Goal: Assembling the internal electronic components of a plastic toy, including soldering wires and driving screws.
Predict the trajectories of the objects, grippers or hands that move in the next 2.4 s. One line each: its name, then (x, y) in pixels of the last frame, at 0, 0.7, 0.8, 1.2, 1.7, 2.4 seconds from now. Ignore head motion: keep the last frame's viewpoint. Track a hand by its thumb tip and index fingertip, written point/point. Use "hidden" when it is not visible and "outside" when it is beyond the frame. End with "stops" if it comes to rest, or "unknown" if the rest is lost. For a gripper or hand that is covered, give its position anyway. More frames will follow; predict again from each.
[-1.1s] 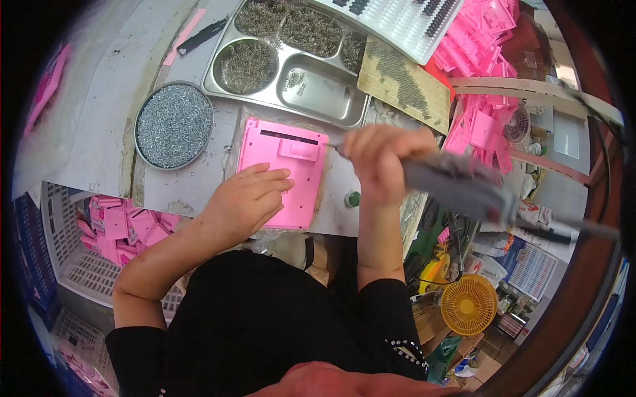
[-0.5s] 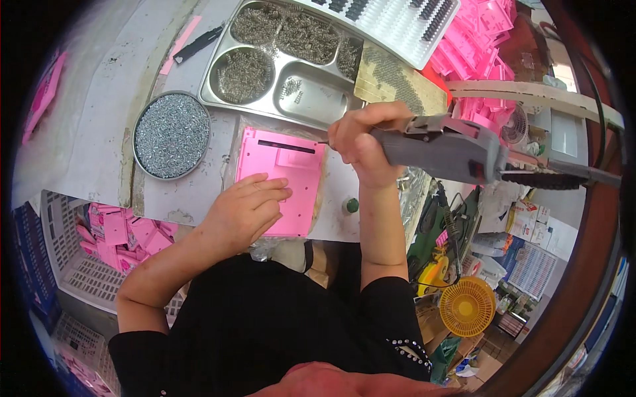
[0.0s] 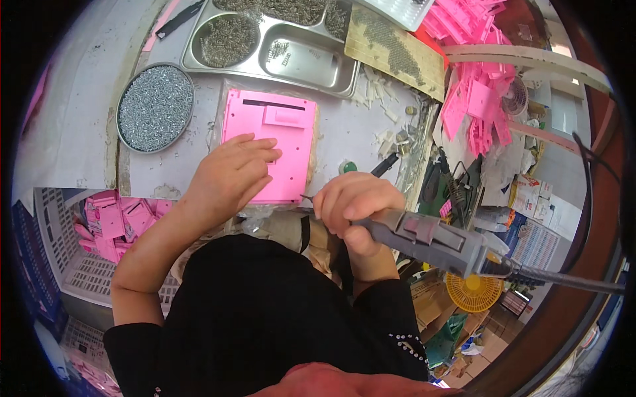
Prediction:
gray electric screwdriver: (402, 232) (384, 223) (374, 224) (391, 184) (420, 107) (424, 111)
right hand: (342, 237)/(349, 214) (312, 213)/(325, 191) (300, 209)/(314, 195) (314, 178)/(331, 167) (345, 92)/(359, 77) (341, 97)/(356, 90)

